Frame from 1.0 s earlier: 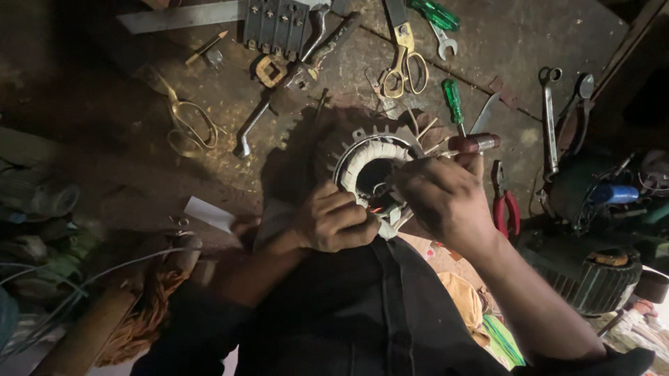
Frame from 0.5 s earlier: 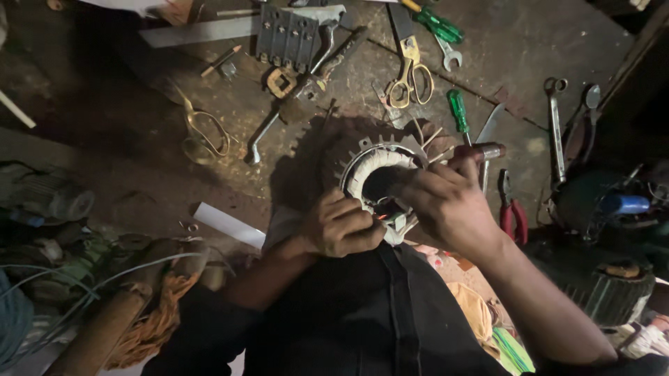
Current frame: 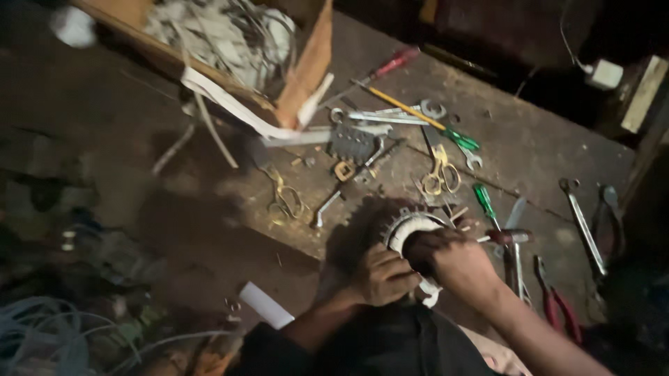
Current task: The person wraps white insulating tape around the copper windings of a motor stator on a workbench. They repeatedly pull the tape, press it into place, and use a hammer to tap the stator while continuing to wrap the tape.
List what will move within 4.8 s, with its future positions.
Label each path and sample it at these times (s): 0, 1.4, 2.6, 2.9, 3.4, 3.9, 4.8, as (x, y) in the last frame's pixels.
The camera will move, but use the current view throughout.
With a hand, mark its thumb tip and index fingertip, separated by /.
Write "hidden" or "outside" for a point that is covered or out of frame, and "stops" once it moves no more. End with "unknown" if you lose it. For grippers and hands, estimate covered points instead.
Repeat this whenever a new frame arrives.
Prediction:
white insulating tape strip: (429, 291) (434, 304) (464, 286) (446, 315) (444, 323) (458, 348) (440, 308)
left hand: (414, 285)/(421, 279) (422, 272)/(419, 265) (437, 255)/(423, 246) (434, 253)/(423, 241) (432, 272)/(438, 252) (417, 285)/(429, 275) (409, 287)/(415, 291)
right hand: (431, 263)/(422, 257) (421, 249)/(421, 247) (418, 283)/(428, 279) (440, 335)/(447, 328) (448, 347)/(460, 330) (460, 364)/(453, 361) (462, 361)/(452, 347)

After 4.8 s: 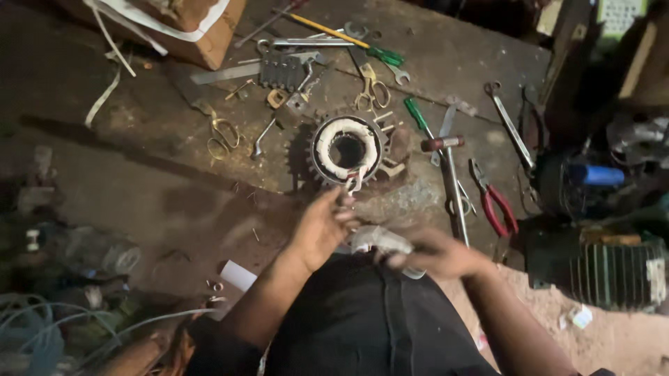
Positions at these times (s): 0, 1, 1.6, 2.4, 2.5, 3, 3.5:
motor stator: (347, 149) (354, 156) (355, 160) (352, 162) (352, 160) (342, 150) (342, 150)
white insulating tape strip: (354, 185) (345, 177) (345, 177) (345, 177) (345, 177) (345, 177) (338, 195)
red-faced hammer with metal handle: (451, 175) (411, 203) (424, 154) (390, 162) (382, 173) (461, 181) (455, 190)
left hand: (342, 190)/(348, 195) (330, 181)/(336, 200) (335, 192)/(334, 210) (333, 199)/(333, 209) (332, 196)/(328, 207) (319, 176)/(316, 178) (338, 214)/(340, 215)
right hand: (387, 239)/(381, 233) (425, 215)/(401, 194) (418, 185)/(415, 156) (398, 199)/(391, 170) (396, 205)/(391, 173) (468, 206)/(470, 177) (371, 203)/(357, 184)

